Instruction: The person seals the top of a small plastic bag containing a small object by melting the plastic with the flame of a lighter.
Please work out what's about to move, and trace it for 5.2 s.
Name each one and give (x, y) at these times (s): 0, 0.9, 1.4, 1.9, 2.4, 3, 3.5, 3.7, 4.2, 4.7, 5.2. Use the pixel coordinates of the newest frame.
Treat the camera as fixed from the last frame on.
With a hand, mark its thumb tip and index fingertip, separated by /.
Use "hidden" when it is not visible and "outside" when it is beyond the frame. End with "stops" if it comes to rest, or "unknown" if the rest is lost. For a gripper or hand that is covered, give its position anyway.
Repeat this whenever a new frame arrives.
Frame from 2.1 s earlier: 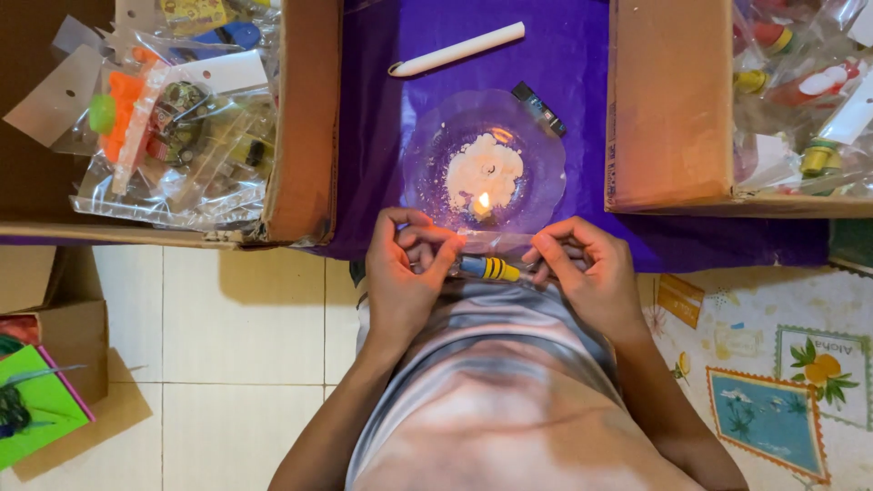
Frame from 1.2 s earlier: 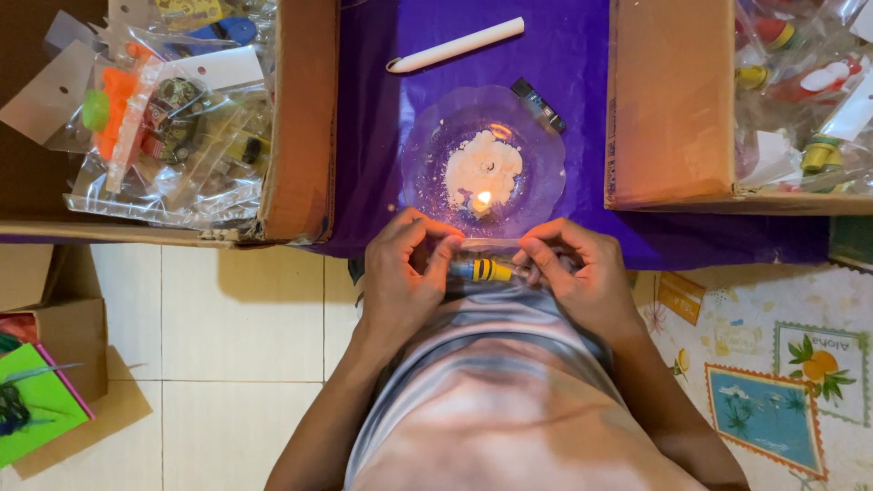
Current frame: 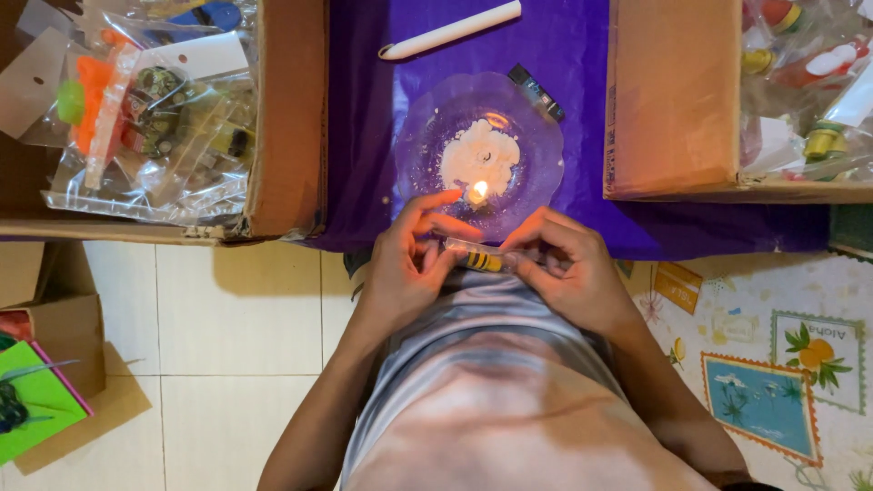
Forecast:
small clear plastic bag with yellow and blue toy: (477, 256) (475, 253) (471, 250) (470, 251) (488, 252) (507, 238) (489, 242) (484, 247) (496, 245) (497, 235) (496, 234)
left hand: (461, 250)/(456, 192) (456, 238)/(461, 230) (450, 242)/(455, 232) (445, 234)/(450, 224) (461, 232)/(461, 232) (475, 215)/(472, 212) (453, 221)/(453, 219) (456, 230)/(454, 222) (462, 221)/(465, 215) (454, 212)/(454, 211) (457, 211)/(453, 212)
right hand: (503, 260)/(503, 248) (519, 254)/(519, 241) (519, 248)/(519, 225) (507, 239)/(503, 238) (526, 231)/(529, 235) (550, 219)/(547, 223) (531, 218)/(528, 224) (524, 224)/(524, 230) (536, 216)/(535, 224) (540, 203)/(539, 214) (543, 205)/(542, 213)

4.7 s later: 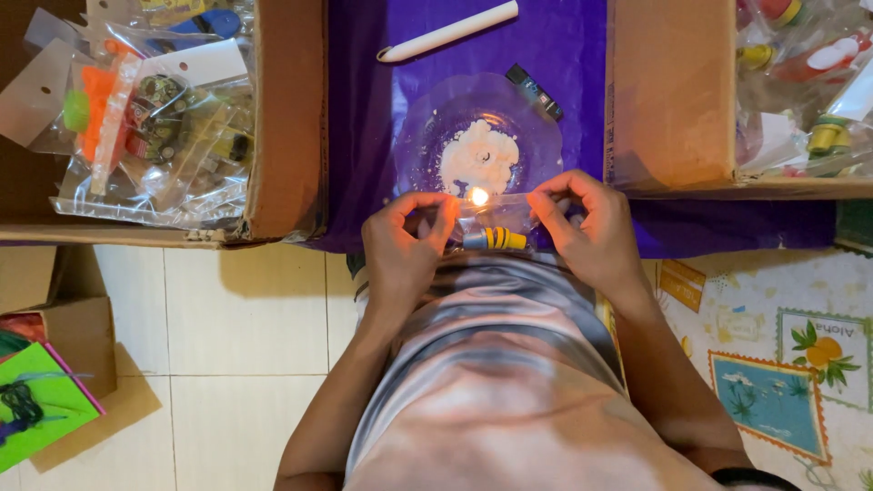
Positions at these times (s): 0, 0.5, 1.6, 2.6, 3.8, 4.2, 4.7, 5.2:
small clear plastic bag with yellow and blue toy: (492, 228) (491, 228) (483, 241) (481, 245) (476, 240) (483, 237) (485, 227) (487, 229)
left hand: (450, 206)/(449, 205) (452, 205)/(448, 206) (451, 230)/(445, 207) (451, 239)/(458, 212) (446, 231)/(424, 176) (456, 224)/(456, 218) (438, 211)/(440, 209) (448, 208)/(446, 206)
right hand: (535, 196)/(533, 207) (538, 197)/(536, 206) (527, 210)/(526, 220) (520, 219)/(521, 227) (515, 223)/(515, 219) (526, 207)/(527, 208) (526, 189)/(528, 196) (534, 192)/(533, 196)

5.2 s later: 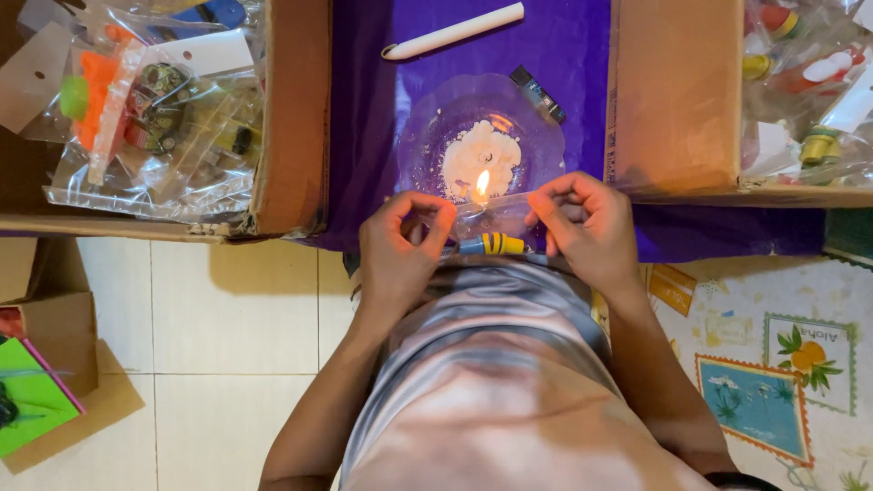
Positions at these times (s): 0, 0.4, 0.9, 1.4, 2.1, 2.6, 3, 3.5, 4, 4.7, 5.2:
small clear plastic bag with yellow and blue toy: (490, 232) (480, 232) (474, 246) (485, 254) (488, 255) (498, 238) (495, 241) (498, 242) (494, 243) (479, 242) (467, 248)
left hand: (451, 210)/(449, 208) (437, 213)/(439, 209) (430, 232)/(432, 228) (486, 240)/(481, 232) (480, 240)/(478, 238) (467, 231)/(464, 237) (463, 242)/(457, 239) (467, 239)/(459, 243) (459, 244)/(454, 248) (447, 233)/(443, 237) (434, 237)/(431, 239)
right hand: (537, 196)/(535, 201) (524, 194)/(525, 201) (522, 216)/(521, 218) (506, 230)/(505, 236) (496, 236)/(499, 242) (512, 191)/(514, 202) (506, 196)/(507, 205) (506, 197)/(511, 206) (497, 199)/(506, 207) (490, 198)/(500, 206) (488, 210)/(493, 214)

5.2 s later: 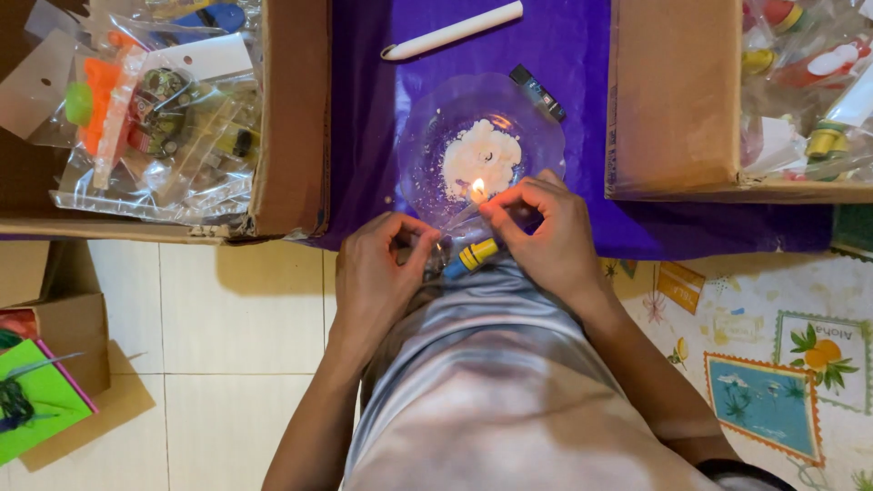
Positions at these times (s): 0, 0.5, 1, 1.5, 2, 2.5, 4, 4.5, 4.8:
small clear plastic bag with yellow and blue toy: (465, 245) (483, 262) (481, 263) (489, 245) (461, 234) (463, 232) (483, 253) stops
left hand: (433, 235)/(429, 237) (481, 243)/(479, 235) (475, 245)/(474, 224) (476, 237)/(472, 233) (421, 206)/(431, 205) (424, 207)/(411, 180) (462, 234)/(463, 222) (480, 243)/(478, 241) (478, 243)/(482, 237)
right hand: (486, 208)/(490, 212) (489, 234)/(495, 238) (491, 235)/(501, 243) (513, 211)/(519, 215) (502, 200)/(505, 208) (510, 198)/(518, 208) (499, 235)/(499, 231) (487, 243)/(491, 239) (491, 238)/(497, 233)

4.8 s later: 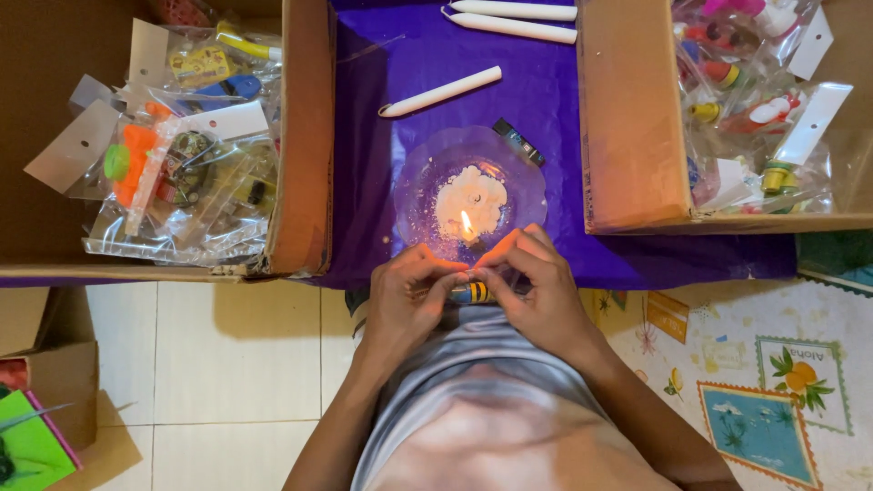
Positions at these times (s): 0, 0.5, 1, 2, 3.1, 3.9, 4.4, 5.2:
small clear plastic bag with yellow and blue toy: (469, 288) (473, 286) (469, 281) (452, 270) (467, 270) (469, 270) (478, 272) (484, 268)
left hand: (464, 277)/(468, 271) (467, 275)/(467, 269) (452, 260)/(455, 256) (412, 246)/(405, 225) (431, 243)/(419, 234) (433, 249)/(432, 236) (445, 249)/(445, 245) (450, 244)/(450, 242)
right hand: (475, 271)/(481, 267) (476, 273)/(479, 269) (501, 256)/(502, 252) (494, 238)/(498, 247) (515, 235)/(518, 254) (513, 239)/(516, 246) (519, 240)/(522, 247) (525, 232)/(527, 240)

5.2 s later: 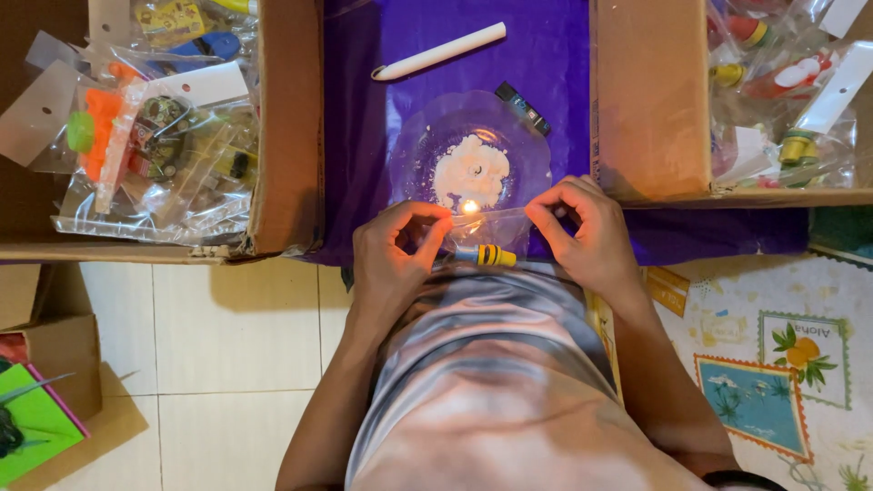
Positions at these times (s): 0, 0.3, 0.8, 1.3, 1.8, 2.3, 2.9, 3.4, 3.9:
small clear plastic bag with yellow and blue toy: (486, 241) (481, 240) (464, 240) (482, 241) (470, 238) (467, 256) stops
left hand: (449, 216)/(449, 214) (442, 215)/(439, 211) (424, 217)/(423, 211) (445, 215)/(443, 211) (432, 216)/(431, 210) (443, 227)/(444, 222) (445, 221)/(453, 231) (452, 246)/(457, 242) (449, 256)/(465, 218)
right hand: (530, 203)/(532, 211) (525, 201)/(528, 211) (513, 204)/(515, 216) (531, 206)/(533, 219) (521, 205)/(525, 218) (507, 221)/(513, 234) (506, 226)/(511, 237) (498, 243)/(506, 228) (488, 256)/(491, 242)

